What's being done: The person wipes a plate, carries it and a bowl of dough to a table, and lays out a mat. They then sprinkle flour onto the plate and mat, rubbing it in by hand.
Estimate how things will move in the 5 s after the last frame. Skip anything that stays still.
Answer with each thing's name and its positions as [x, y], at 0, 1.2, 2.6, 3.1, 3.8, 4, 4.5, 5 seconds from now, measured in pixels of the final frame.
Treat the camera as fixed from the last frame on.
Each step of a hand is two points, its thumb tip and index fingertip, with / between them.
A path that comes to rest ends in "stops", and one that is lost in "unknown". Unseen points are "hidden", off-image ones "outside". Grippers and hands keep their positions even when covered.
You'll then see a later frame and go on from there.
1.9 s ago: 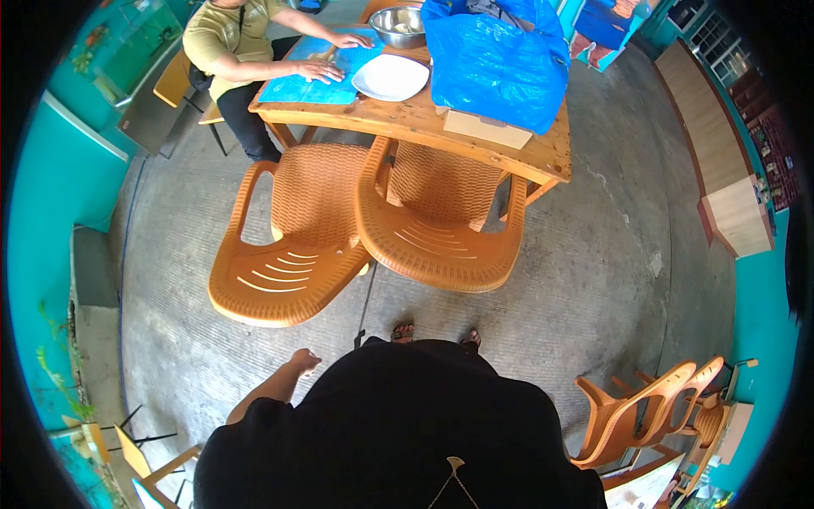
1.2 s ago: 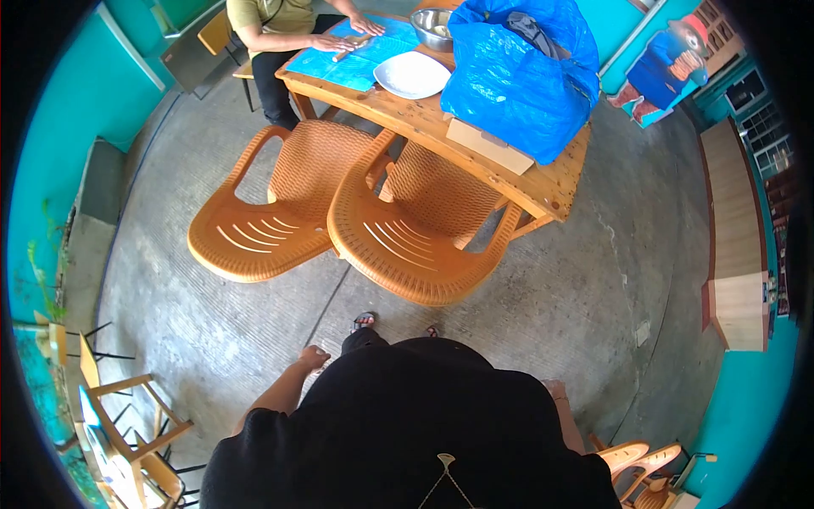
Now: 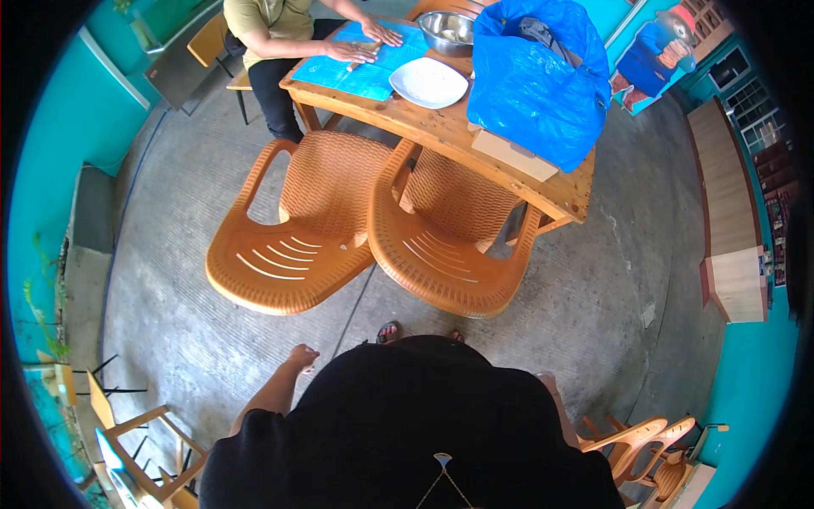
left hand: [320, 350]/[314, 351] [320, 350]/[312, 352] [321, 350]/[313, 352] [321, 352]/[314, 354] [323, 351]/[317, 351] [323, 350]/[316, 350] [333, 347]/[326, 348] [392, 354]/[383, 356]

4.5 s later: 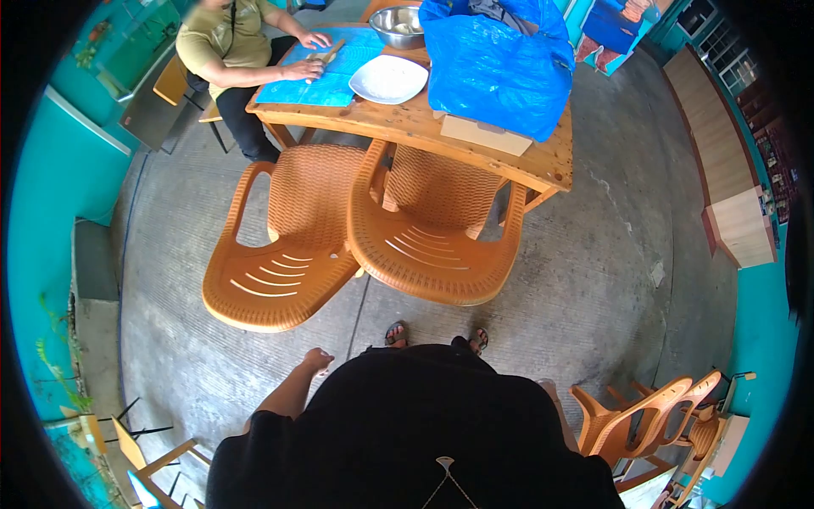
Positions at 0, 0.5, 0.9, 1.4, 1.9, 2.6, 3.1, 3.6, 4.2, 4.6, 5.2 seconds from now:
left hand: [335, 355]/[329, 358] [395, 354]/[386, 357] [449, 350]/[439, 353] [417, 344]/[405, 346] [380, 343]/[370, 345] [370, 336]/[365, 343] [386, 347]/[377, 352] [532, 304]/[527, 307] [622, 279]/[618, 302] [558, 289]/[557, 309] [374, 377]/[363, 382]
right hand: [527, 380]/[529, 384] [573, 369]/[571, 373] [607, 371]/[605, 375] [591, 367]/[590, 370] [575, 365]/[575, 368] [587, 367]/[587, 370] [578, 347]/[578, 347] [641, 298]/[624, 299] [668, 305]/[641, 311] [641, 318]/[614, 326] [576, 363]/[575, 366]

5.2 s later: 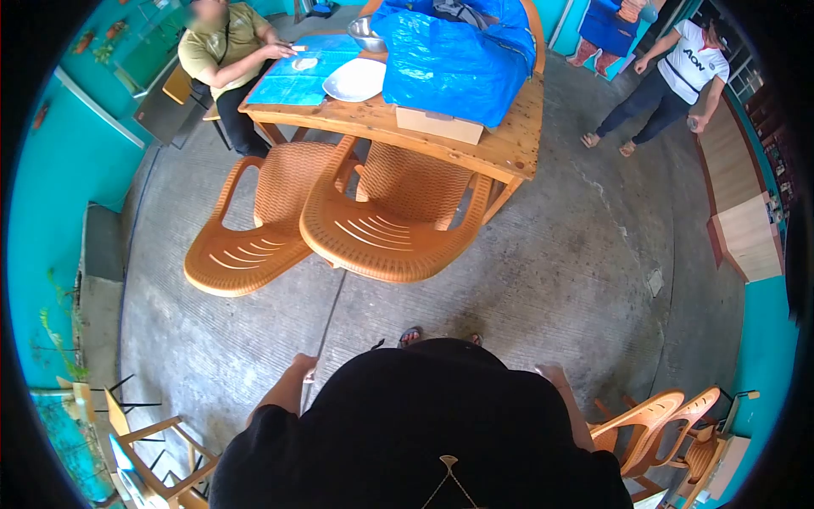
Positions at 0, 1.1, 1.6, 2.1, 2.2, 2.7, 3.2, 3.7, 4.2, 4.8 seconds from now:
left hand: [320, 352]/[312, 357] [372, 327]/[368, 331] [424, 351]/[417, 354] [459, 339]/[448, 342] [460, 331]/[449, 336] [546, 215]/[540, 215] [582, 248]/[576, 255] [528, 319]/[524, 318] [440, 428]/[442, 432] [461, 412]/[458, 412]
right hand: [535, 362]/[536, 366] [549, 411]/[544, 414] [578, 431]/[575, 433] [582, 424]/[582, 427] [582, 422]/[582, 424] [617, 393]/[613, 398] [656, 365]/[653, 369] [671, 280]/[669, 279] [629, 310]/[629, 313] [598, 256]/[601, 259]

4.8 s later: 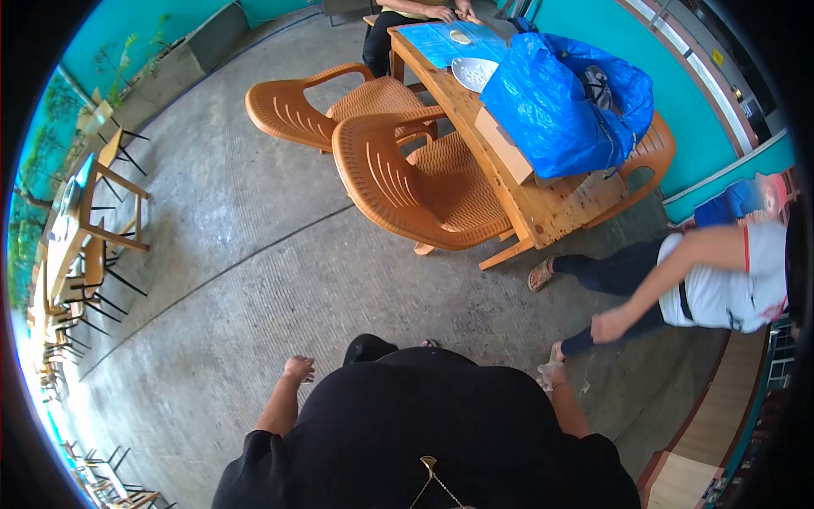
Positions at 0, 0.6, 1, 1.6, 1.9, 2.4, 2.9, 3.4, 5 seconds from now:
left hand: [315, 365]/[313, 364] [233, 265]/[235, 270] [265, 282]/[262, 286] [259, 255]/[258, 262] [271, 257]/[268, 263] [341, 284]/[335, 283] [336, 256]/[335, 256] [367, 256]/[362, 258] [645, 282]/[645, 283]
right hand: [539, 363]/[540, 369] [468, 343]/[474, 351] [472, 362]/[472, 372] [471, 348]/[470, 356] [477, 361]/[482, 366] [549, 365]/[547, 371] [499, 427]/[492, 432] [464, 460]/[459, 465] [543, 459]/[538, 457]

